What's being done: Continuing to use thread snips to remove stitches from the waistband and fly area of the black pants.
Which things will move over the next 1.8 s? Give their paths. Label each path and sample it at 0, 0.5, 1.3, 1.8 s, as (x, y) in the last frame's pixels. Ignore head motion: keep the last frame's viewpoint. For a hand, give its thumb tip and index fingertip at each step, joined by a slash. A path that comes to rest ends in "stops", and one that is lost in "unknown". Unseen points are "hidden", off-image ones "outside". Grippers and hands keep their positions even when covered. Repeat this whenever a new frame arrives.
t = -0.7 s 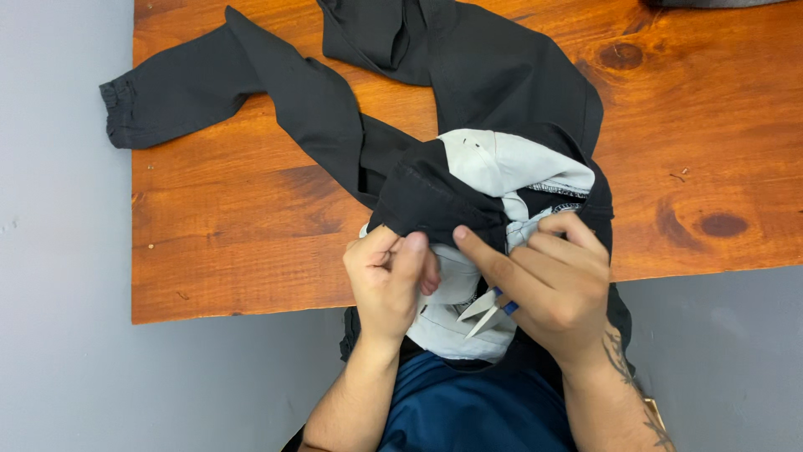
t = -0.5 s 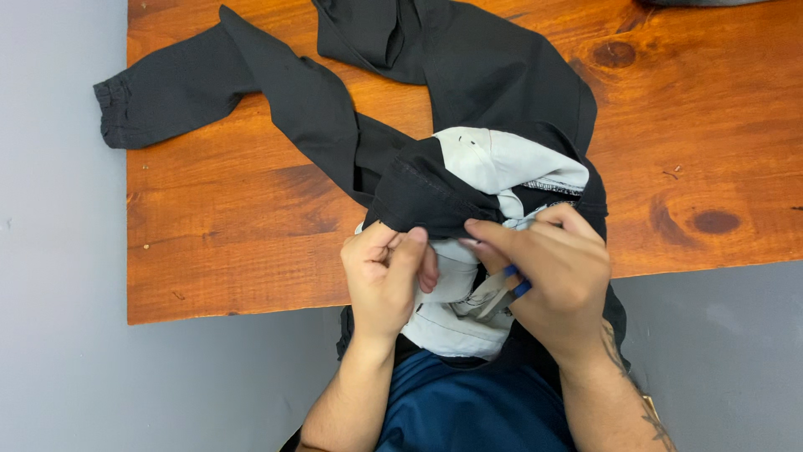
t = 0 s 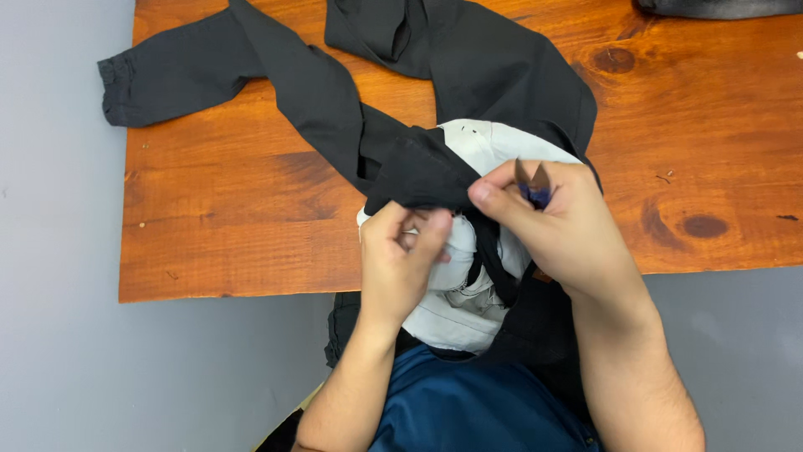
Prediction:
black pants with white pocket lining: (462, 182) (443, 177) (434, 180) (434, 181)
blue-handled thread snips: (534, 188) (527, 179) (513, 191) hidden
left hand: (450, 219)/(452, 219) (423, 226)/(425, 235) (414, 236)/(416, 240) (413, 254)/(417, 252)
right hand: (477, 189)/(480, 213) (468, 186)/(475, 207) (461, 192)/(462, 211) (492, 255)/(487, 246)

